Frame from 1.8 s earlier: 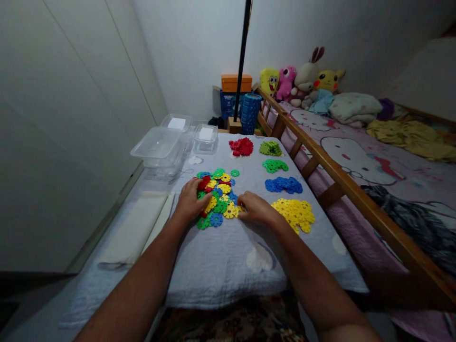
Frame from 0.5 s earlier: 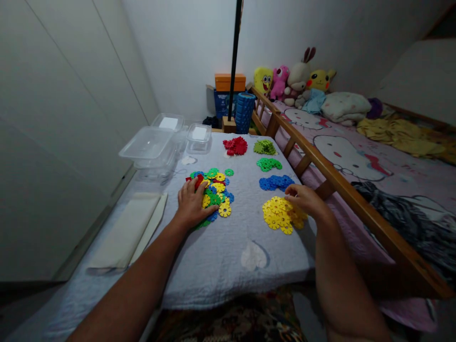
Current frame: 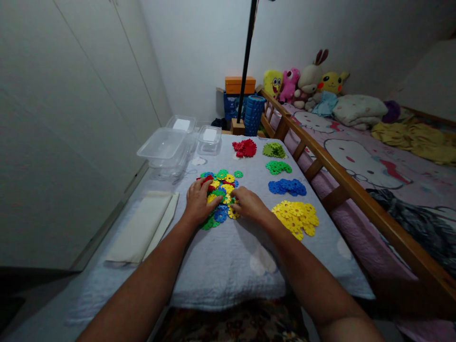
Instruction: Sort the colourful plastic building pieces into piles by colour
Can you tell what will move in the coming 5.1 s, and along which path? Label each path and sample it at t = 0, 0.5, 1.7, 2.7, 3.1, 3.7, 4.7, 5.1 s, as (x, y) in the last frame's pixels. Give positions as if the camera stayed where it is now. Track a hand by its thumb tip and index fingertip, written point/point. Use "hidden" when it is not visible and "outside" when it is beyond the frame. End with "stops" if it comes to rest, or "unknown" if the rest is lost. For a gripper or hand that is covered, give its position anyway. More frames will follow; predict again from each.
green flower disc: (220, 193) (218, 195) (287, 170) hidden hidden hidden hidden hidden
yellow flower disc: (230, 179) (230, 179) (230, 179) (230, 179) (230, 178) (237, 181) stops
left hand: (219, 195)/(214, 182) (214, 203)/(206, 179) (220, 207)/(211, 181) (216, 223)/(208, 183) (217, 217)/(209, 182) (218, 214)/(210, 181) (217, 220)/(211, 183) (219, 214)/(211, 182)
right hand: (232, 205)/(230, 199) (222, 198)/(222, 195) (288, 172)/(290, 169) (240, 180)/(237, 179) (230, 180)/(231, 176) (241, 180)/(238, 178) (290, 206)/(291, 205) (293, 208)/(293, 208)

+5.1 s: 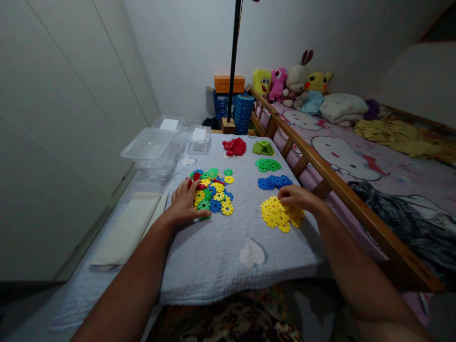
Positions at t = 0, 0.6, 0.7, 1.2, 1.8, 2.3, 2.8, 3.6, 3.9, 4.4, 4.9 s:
yellow flower disc: (229, 180) (229, 180) (229, 180) (229, 180) (229, 180) (229, 180) (229, 180) (228, 178) (234, 179) (264, 204) (260, 209)
yellow flower disc: (227, 209) (227, 209) (227, 209) (229, 209) (295, 203) (297, 205) (296, 205) hidden hidden hidden hidden
left hand: (209, 212)/(201, 181) (206, 197)/(198, 180) (206, 197)/(198, 180) (206, 199)/(198, 180) (205, 199)/(197, 181) (205, 199)/(197, 181) (205, 199)/(198, 180) (206, 201)/(199, 180) (206, 200)/(199, 181) (206, 200)/(199, 181) (204, 194)/(197, 179)
right hand: (280, 203)/(280, 203) (237, 204)/(235, 202) (230, 208)/(229, 203) (233, 208)/(232, 207) (295, 200)/(296, 200) (300, 206)/(299, 205) (295, 196)/(294, 196) (230, 181)/(229, 175) (236, 181)/(233, 180) (266, 202)/(262, 200) (263, 204)/(259, 205)

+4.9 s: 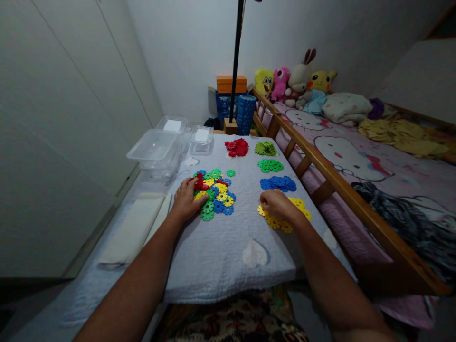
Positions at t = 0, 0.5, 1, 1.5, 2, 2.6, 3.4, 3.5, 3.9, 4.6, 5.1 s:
red plastic connector: hidden hidden (225, 183) (236, 158) (237, 150) hidden hidden hidden hidden hidden hidden
red plastic connector: hidden hidden hidden hidden hidden (200, 177) (201, 178) (202, 175) (237, 150) (236, 142) hidden
left hand: (207, 195)/(200, 180) (204, 189)/(198, 180) (204, 188)/(199, 179) (205, 185)/(201, 177) (204, 185)/(200, 177) (197, 182)/(196, 176) (191, 186)/(194, 175) stops
right hand: (265, 205)/(262, 206) (224, 191)/(219, 184) (228, 186)/(224, 183) (240, 166)/(238, 164) (238, 154)/(236, 153) (233, 155)/(229, 154) (209, 179)/(200, 176) (211, 177)/(204, 172) (232, 154)/(236, 152) (236, 146)/(239, 144) (236, 149)/(232, 147)

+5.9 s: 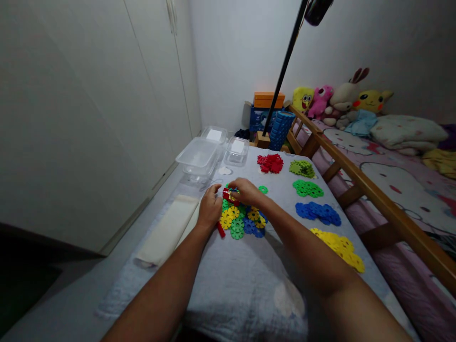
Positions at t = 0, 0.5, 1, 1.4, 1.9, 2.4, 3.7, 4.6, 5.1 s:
red plastic connector: (227, 194) (228, 186) (273, 171) (272, 172) hidden hidden hidden hidden hidden
red plastic connector: hidden hidden hidden (227, 196) (228, 195) (228, 192) (266, 173) hidden hidden
red plastic connector: hidden hidden (236, 203) (236, 203) (236, 203) (236, 203) (236, 203) (263, 180) (276, 174)
left hand: (219, 199)/(222, 186) (218, 199)/(221, 188) (221, 203)/(225, 195) (223, 203)/(229, 196) (223, 200)/(227, 189) (218, 199)/(224, 190) (221, 200)/(225, 192) (227, 206)/(229, 197) (228, 206)/(231, 197)
right hand: (233, 193)/(227, 189) (230, 189)/(225, 187) (272, 176)/(269, 172) (272, 178)/(268, 173) (252, 183)/(246, 180) (230, 195)/(225, 191) (267, 177)/(261, 174) (262, 184)/(261, 183) (278, 178)/(274, 176)

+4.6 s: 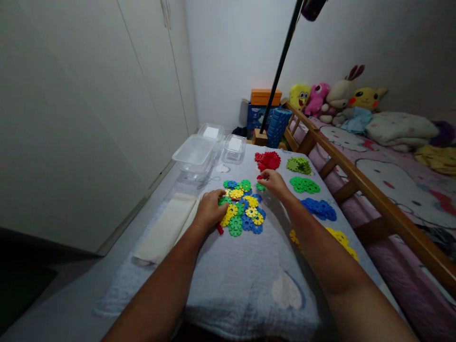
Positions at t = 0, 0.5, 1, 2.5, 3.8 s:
red plastic connector: (260, 177) (273, 171) (272, 171) hidden hidden
red plastic connector: (236, 200) (236, 200) (236, 200) (230, 199) (272, 164)
right hand: (259, 182)/(259, 180) (276, 175)/(271, 173) (275, 176)/(270, 174) (232, 198)/(231, 199) (273, 169)/(268, 166)

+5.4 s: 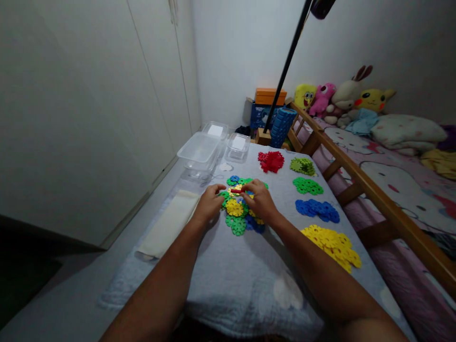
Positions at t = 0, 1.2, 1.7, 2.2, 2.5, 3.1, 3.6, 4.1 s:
red plastic connector: (237, 191) (279, 162) hidden hidden hidden hidden hidden hidden
olive green gear ring: hidden hidden hidden (234, 193) (249, 181) (264, 178) (303, 169) (304, 167)
left hand: (221, 199)/(226, 189) (224, 205)/(232, 197) (224, 200)/(230, 190) (224, 197)/(230, 187) (226, 199)/(233, 188) (242, 222)/(239, 192) (243, 231)/(243, 198) (243, 229)/(242, 198)
right hand: (241, 193)/(239, 193) (278, 168)/(275, 163) (250, 179)/(246, 177) (241, 192)/(236, 191) (253, 182)/(252, 180) (268, 178)/(271, 176) (300, 169)/(307, 166) (309, 166)/(311, 162)

